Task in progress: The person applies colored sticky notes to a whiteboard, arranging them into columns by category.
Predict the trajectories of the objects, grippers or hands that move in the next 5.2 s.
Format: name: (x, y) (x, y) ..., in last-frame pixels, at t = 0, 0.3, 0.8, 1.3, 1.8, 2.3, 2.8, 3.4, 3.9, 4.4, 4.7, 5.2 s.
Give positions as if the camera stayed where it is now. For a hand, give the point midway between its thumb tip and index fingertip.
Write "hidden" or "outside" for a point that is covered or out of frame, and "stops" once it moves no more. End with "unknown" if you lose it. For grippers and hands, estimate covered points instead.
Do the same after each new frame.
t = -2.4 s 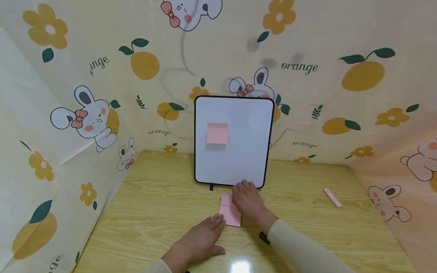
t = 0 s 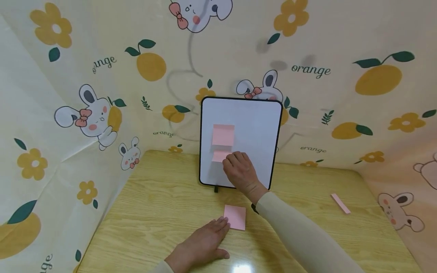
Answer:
right hand: (231, 163) (230, 162) (228, 162) (228, 161) (226, 164) (226, 172) (227, 174) (230, 175) (228, 167) (232, 169) (233, 171) (231, 167)

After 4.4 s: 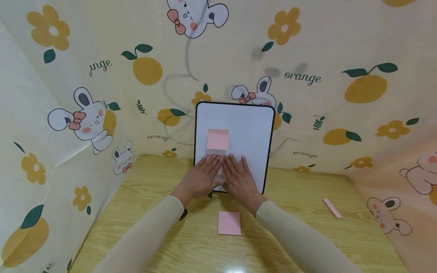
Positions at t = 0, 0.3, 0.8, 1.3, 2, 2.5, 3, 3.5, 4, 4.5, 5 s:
right hand: (227, 172) (228, 174) (226, 170) (229, 172) (226, 175) (224, 174) (228, 172) (227, 187) (234, 191) (261, 197) (301, 202)

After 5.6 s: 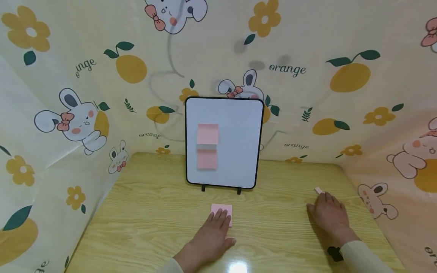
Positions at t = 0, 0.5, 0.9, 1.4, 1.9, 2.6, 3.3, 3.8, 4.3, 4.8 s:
square pink sticky note pad: (221, 215) (203, 209) (198, 208) stops
narrow pink sticky note pad: (321, 194) (315, 196) (293, 198) (264, 203) (244, 208) (240, 211) (239, 212) stops
left hand: (236, 227) (214, 219) (209, 217) (210, 217) (211, 217) (211, 217) (237, 222) unknown
right hand: (318, 200) (312, 209) (292, 205) (265, 212) (246, 217) (242, 219) (244, 221) (242, 224) stops

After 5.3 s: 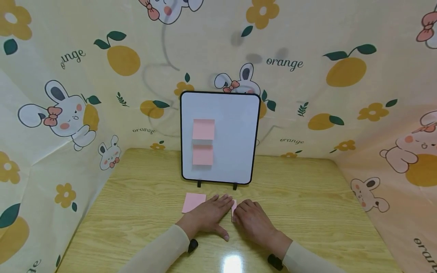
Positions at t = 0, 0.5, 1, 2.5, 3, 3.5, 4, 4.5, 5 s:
narrow pink sticky note: hidden hidden hidden (235, 204) (235, 199) (236, 193) (241, 172) (242, 132) (240, 129)
right hand: (239, 216) (239, 215) (241, 212) (241, 205) (243, 196) (245, 188) (248, 174) (249, 138) (247, 133)

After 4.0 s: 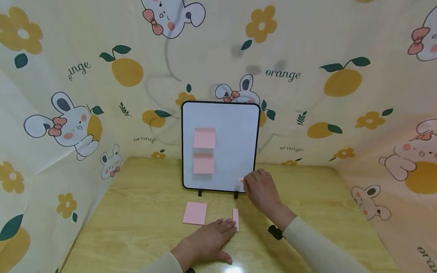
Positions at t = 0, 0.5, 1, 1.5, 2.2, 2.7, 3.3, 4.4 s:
narrow pink sticky note: (242, 180) (242, 140) (240, 137) (239, 137) (239, 137) (239, 137) (238, 138) (239, 142)
right hand: (249, 181) (250, 145) (247, 141) (247, 141) (246, 142) (245, 141) (245, 142) (241, 155)

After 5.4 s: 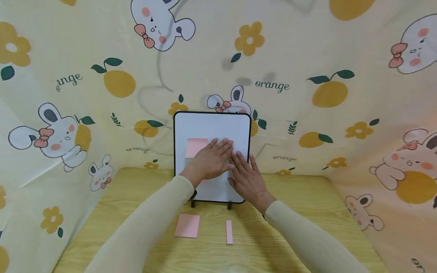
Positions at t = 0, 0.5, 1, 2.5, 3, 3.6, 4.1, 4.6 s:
left hand: (237, 156) (237, 154) (236, 154) (233, 169) (227, 200) (228, 227) (230, 234) (231, 235)

